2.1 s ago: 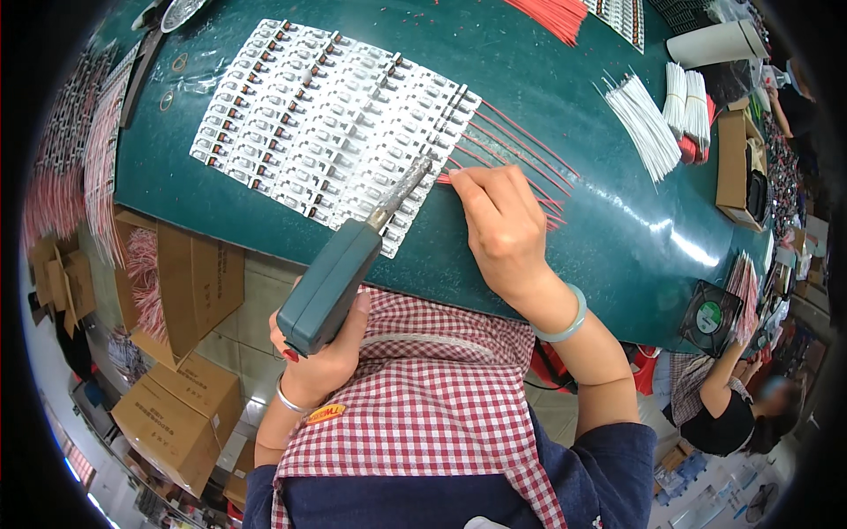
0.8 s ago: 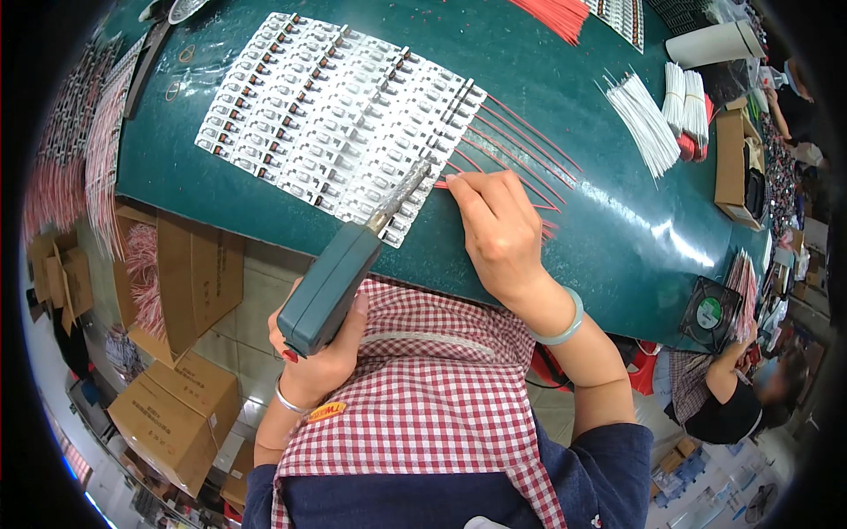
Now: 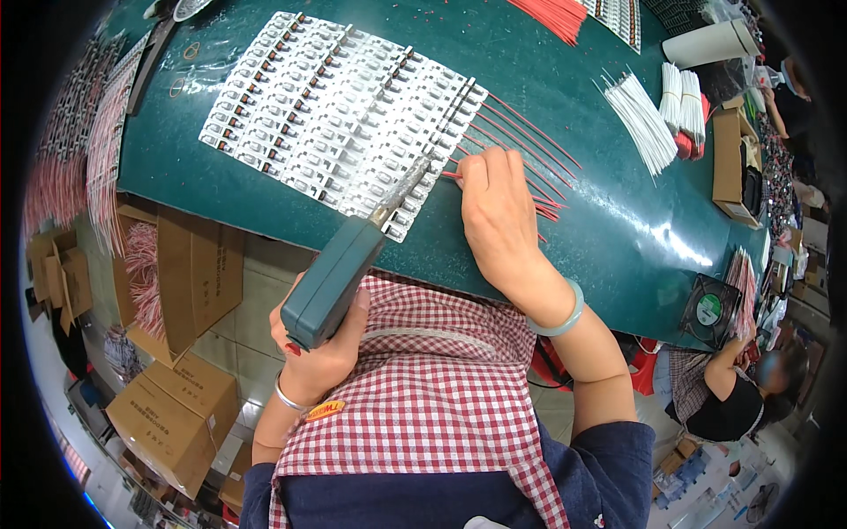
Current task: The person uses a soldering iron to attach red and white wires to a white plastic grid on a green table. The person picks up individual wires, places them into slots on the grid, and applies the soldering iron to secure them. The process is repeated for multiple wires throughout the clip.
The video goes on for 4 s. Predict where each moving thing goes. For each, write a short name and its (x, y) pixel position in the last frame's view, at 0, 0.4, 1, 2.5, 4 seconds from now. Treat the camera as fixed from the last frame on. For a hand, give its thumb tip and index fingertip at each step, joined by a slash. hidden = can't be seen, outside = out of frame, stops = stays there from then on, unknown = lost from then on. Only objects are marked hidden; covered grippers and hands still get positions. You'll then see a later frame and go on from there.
dark green soldering gun: (336, 276) (335, 277) (348, 276) (338, 288) (336, 298)
small bunch of red wires: (503, 190) (504, 193) (502, 195) (497, 203) (488, 217)
left hand: (362, 296)/(352, 279) (362, 296)/(355, 285) (365, 296)/(362, 283) (361, 308)/(353, 294) (358, 318)/(349, 306)
right hand: (475, 188)/(470, 178) (471, 197)/(466, 180) (467, 200)/(458, 178) (460, 205)/(453, 187) (452, 218)/(445, 197)

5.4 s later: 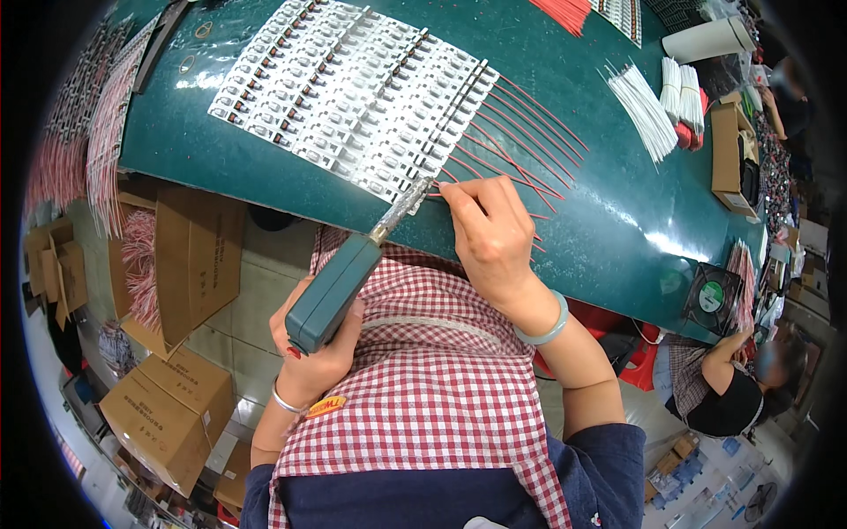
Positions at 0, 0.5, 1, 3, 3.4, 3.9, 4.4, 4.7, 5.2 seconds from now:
dark green soldering gun: (336, 287) (321, 292) (331, 296) (308, 310) (267, 233) (311, 177) (302, 181) (268, 177) (176, 155)
white plastic grid panel: (353, 97) (353, 97) (353, 97) (353, 97) (353, 97) (358, 82) (359, 79) (365, 84) (361, 87)
small bunch of red wires: (492, 206) (493, 207) (485, 221) (479, 227) (478, 234) (609, 80) hidden hidden hidden
left hand: (356, 305)/(350, 292) (350, 308)/(340, 293) (352, 315)/(343, 300) (340, 327)/(333, 315) (312, 275)/(294, 226) (357, 215)/(332, 168) (352, 214)/(334, 179) (312, 204)/(301, 170) (207, 158)/(211, 144)
right hand: (456, 200)/(449, 188) (457, 203)/(451, 187) (449, 207)/(446, 196) (447, 223)/(440, 212) (455, 217)/(456, 213) (589, 65)/(591, 62) (582, 46)/(584, 33) (630, 109)/(636, 97) (631, 100)/(633, 94)

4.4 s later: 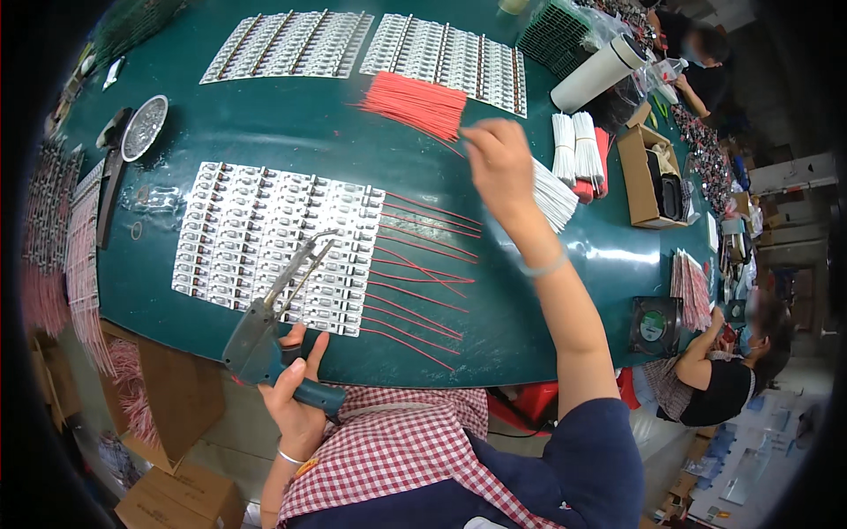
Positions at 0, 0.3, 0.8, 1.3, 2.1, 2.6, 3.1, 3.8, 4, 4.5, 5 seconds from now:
dark green soldering gun: (255, 340) (230, 338) (153, 313) (151, 317) (224, 393) (299, 433) (307, 428) (303, 430) (305, 428) (314, 422) (318, 423)
small bunch of white wires: hidden hidden (541, 181) (561, 182) (444, 302) (414, 338) (415, 339) (415, 337) (416, 331) stops
left hand: (298, 362)/(280, 332) (268, 357)/(253, 326) (178, 315)/(178, 300) (180, 318)/(174, 299) (268, 418)/(244, 376) (320, 438)/(308, 426) (325, 433)/(315, 423) (323, 437)/(309, 422) (323, 435)/(311, 421) stops
right hand: (470, 147)/(468, 134) (531, 188)/(534, 175) (532, 176)/(532, 172) (551, 178)/(542, 167) (432, 299)/(413, 291) (387, 343)/(374, 332) (390, 347)/(374, 330) (390, 348)/(375, 331) (391, 340)/(376, 325) stops

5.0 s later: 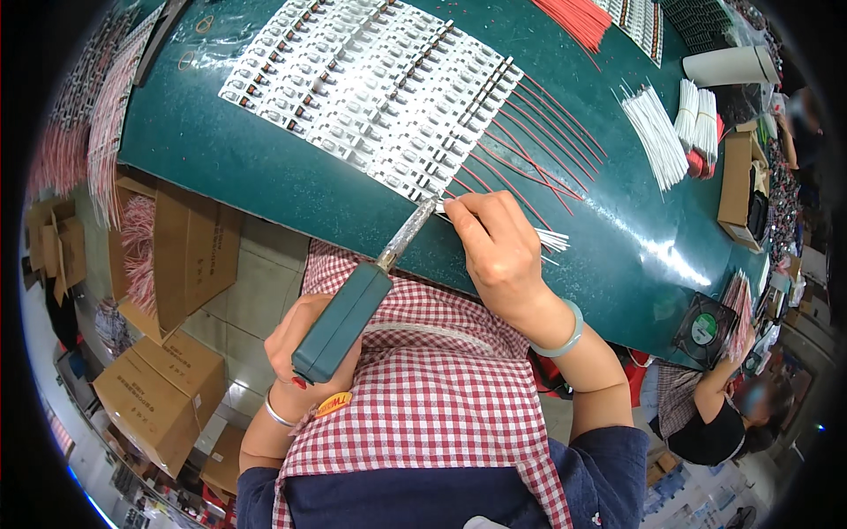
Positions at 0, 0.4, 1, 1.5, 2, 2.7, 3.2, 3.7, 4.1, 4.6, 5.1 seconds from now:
dark green soldering gun: (345, 315) (344, 318) (348, 315) (270, 256) (201, 114) (315, 327) (341, 317) (312, 316) (319, 308) (341, 304) (329, 312)
white plastic grid panel: (371, 89) (371, 89) (371, 89) (371, 89) (383, 83) stops
left hand: (349, 327)/(345, 311) (354, 330)/(345, 320) (354, 332)/(343, 317) (324, 287)/(297, 238) (236, 118)/(241, 103) (341, 326)/(329, 305) (361, 323)/(348, 298) (345, 325)/(334, 304) (351, 318)/(339, 294) (360, 309)/(356, 293) (355, 315)/(346, 298)
right hand: (461, 228)/(455, 203) (461, 229)/(455, 203) (462, 229)/(456, 204) (464, 227)/(457, 203) (462, 231)/(454, 204) (464, 231)/(456, 200) (462, 226)/(456, 197) (463, 223)/(454, 200) (471, 217)/(467, 193) stops

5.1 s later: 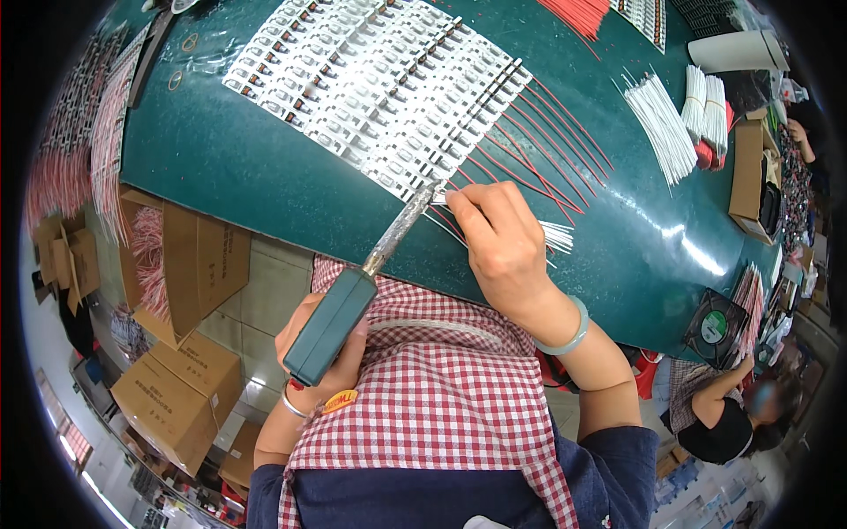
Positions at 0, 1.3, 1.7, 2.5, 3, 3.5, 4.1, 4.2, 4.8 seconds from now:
dark green soldering gun: (332, 320) (341, 311) (343, 303) (337, 300) (342, 289) (357, 280) (345, 286) (345, 285) (362, 272)
small bunch of white wires: (504, 217) hidden (514, 202) (518, 197) (524, 188) (524, 188) (524, 188) (529, 186) (530, 180)
left hand: (358, 322)/(348, 307) (362, 311)/(355, 298) (364, 309)/(357, 291) (364, 306)/(355, 289) (367, 297)/(358, 276) (375, 291)/(370, 274) (369, 294)/(362, 271) (370, 293)/(362, 270) (379, 284)/(376, 264)

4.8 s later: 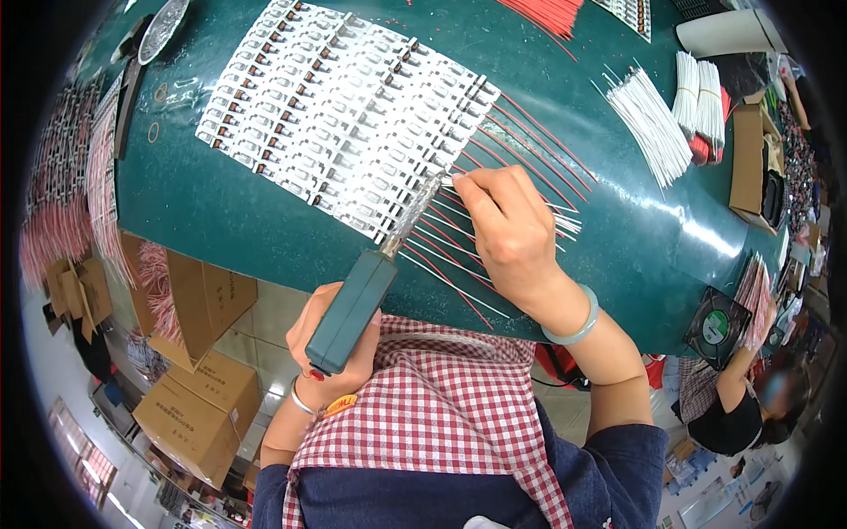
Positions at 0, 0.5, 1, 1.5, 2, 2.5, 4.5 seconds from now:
dark green soldering gun: (353, 305) (339, 318) (352, 302) (359, 295) (343, 305) (352, 295) (338, 282)
small bunch of white wires: (511, 202) (512, 203) (520, 188) (521, 185) (520, 187) (525, 181) (529, 177)
left hand: (371, 315)/(365, 298) (365, 321)/(354, 301) (373, 313)/(366, 295) (376, 308)/(369, 292) (371, 309)/(361, 288) (376, 304)/(367, 281) (376, 297)/(363, 270)
right hand: (473, 198)/(462, 180) (473, 206)/(465, 182) (481, 196)/(477, 167) (482, 192)/(470, 166) (481, 194)/(469, 168) (489, 180)/(480, 158) (494, 176)/(491, 150)

